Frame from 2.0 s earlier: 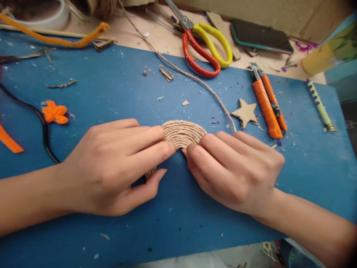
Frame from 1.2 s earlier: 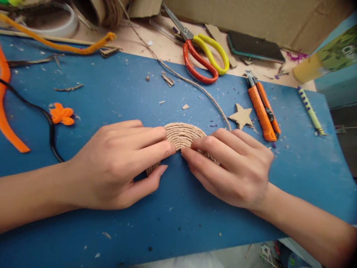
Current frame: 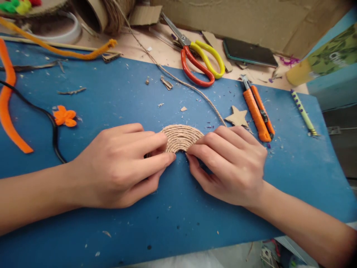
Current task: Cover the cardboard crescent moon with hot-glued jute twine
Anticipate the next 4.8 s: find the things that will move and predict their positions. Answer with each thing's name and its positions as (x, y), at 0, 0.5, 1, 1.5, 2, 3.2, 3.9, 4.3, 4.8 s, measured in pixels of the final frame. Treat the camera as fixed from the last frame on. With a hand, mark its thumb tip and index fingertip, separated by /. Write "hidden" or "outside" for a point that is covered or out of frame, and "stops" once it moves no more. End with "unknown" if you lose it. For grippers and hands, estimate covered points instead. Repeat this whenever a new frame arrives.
twine-covered cardboard crescent moon: (180, 138) (180, 137) (180, 136) (180, 136) (179, 136) (181, 149) (140, 128) (98, 127) (92, 87)
left hand: (159, 161)/(166, 164) (161, 160)/(166, 163) (162, 160)/(166, 163) (163, 159)/(166, 163) (163, 159)/(166, 162) (162, 171)/(184, 144) (156, 106)/(140, 108) (143, 91)/(104, 99) unknown
right hand: (189, 148)/(191, 156) (189, 148)/(194, 159) (189, 148)/(187, 153) (189, 149)/(186, 153) (188, 149)/(180, 151) (202, 158)/(200, 134) (221, 67)/(214, 58) (202, 58)/(207, 59) (202, 65)/(212, 70)

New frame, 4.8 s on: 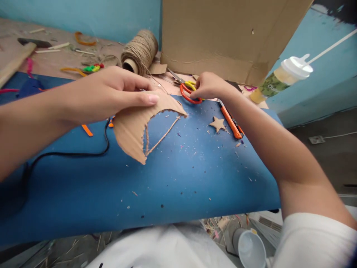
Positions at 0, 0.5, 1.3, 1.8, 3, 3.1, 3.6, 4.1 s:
twine-covered cardboard crescent moon: (144, 104) (147, 84) (148, 69) (155, 93) (167, 97) (168, 97) (168, 99) (168, 104)
red and yellow scissors: (186, 88) (243, 101) (196, 152) (198, 153) (197, 166) (197, 166) (197, 169) (197, 176)
right hand: (193, 92)/(199, 95) (244, 119)/(214, 126) (210, 175)/(183, 173) (197, 183)/(186, 168) (184, 182)/(197, 167) (183, 182)/(197, 167) (176, 187)/(195, 170) (177, 190)/(191, 170)

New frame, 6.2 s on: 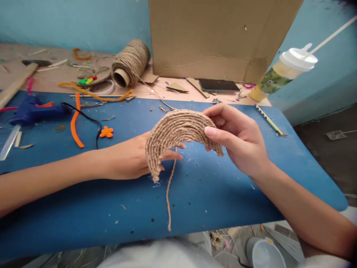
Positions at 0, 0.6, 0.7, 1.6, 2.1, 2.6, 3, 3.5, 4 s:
twine-covered cardboard crescent moon: (177, 128) (173, 141) (172, 152) (172, 156) stops
left hand: (166, 160)/(175, 163) (134, 71)/(127, 77) (136, 84)/(132, 86) (151, 179)/(165, 177) (152, 178)/(166, 176) (153, 179)/(164, 175) (154, 179)/(165, 174) (152, 181)/(164, 175) (152, 180)/(165, 171)
right hand: (195, 135)/(203, 125) (183, 150)/(191, 140) (181, 156)/(186, 151) (179, 167)/(180, 172) (179, 172)/(182, 176) (178, 168)/(180, 175) (177, 167)/(177, 172) (179, 172)/(176, 171) (180, 154)/(177, 157)

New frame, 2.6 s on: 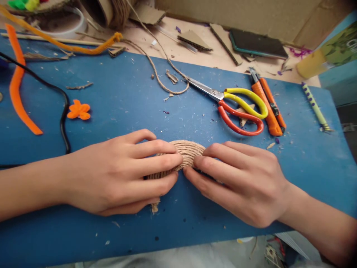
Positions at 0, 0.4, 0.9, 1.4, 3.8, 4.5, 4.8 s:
twine-covered cardboard crescent moon: (186, 153) (186, 153) (185, 153) (184, 157) (184, 169) stops
left hand: (159, 194)/(173, 181) (160, 193)/(174, 180) (157, 196)/(173, 182) (156, 193)/(175, 178) (155, 193)/(178, 174) stops
right hand: (198, 180)/(195, 181) (196, 178)/(191, 177) (199, 187)/(191, 178) (198, 154)/(193, 158) (209, 165)/(205, 166) (190, 172)/(192, 174) (213, 151)/(216, 160)

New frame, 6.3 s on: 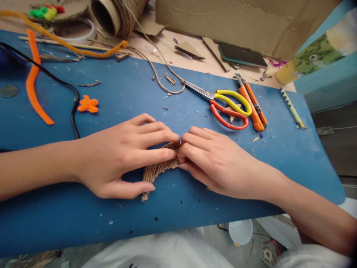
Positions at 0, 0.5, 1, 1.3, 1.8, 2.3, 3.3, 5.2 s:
twine-covered cardboard crescent moon: (174, 157) (182, 156) (175, 154) (191, 159) (209, 114) (203, 116) (194, 117) (191, 120)
left hand: (155, 182)/(177, 165) (156, 183)/(176, 163) (161, 175)/(147, 154) (159, 150)/(160, 128) (184, 128)/(176, 127) (180, 150)/(163, 146) (173, 137)/(161, 143) (174, 144)/(163, 146)

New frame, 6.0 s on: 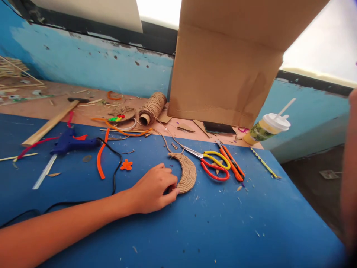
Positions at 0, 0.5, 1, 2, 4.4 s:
lidded drink cup with straw: (265, 129) (266, 130) (259, 154) (225, 233) (160, 113)
spool of jute twine: (152, 109) (152, 109) (152, 109) (152, 109) (126, 77)
left hand: (176, 190)/(168, 194) (178, 186)/(168, 191) (177, 186)/(167, 191) (178, 186)/(167, 192) (127, 79)/(120, 72)

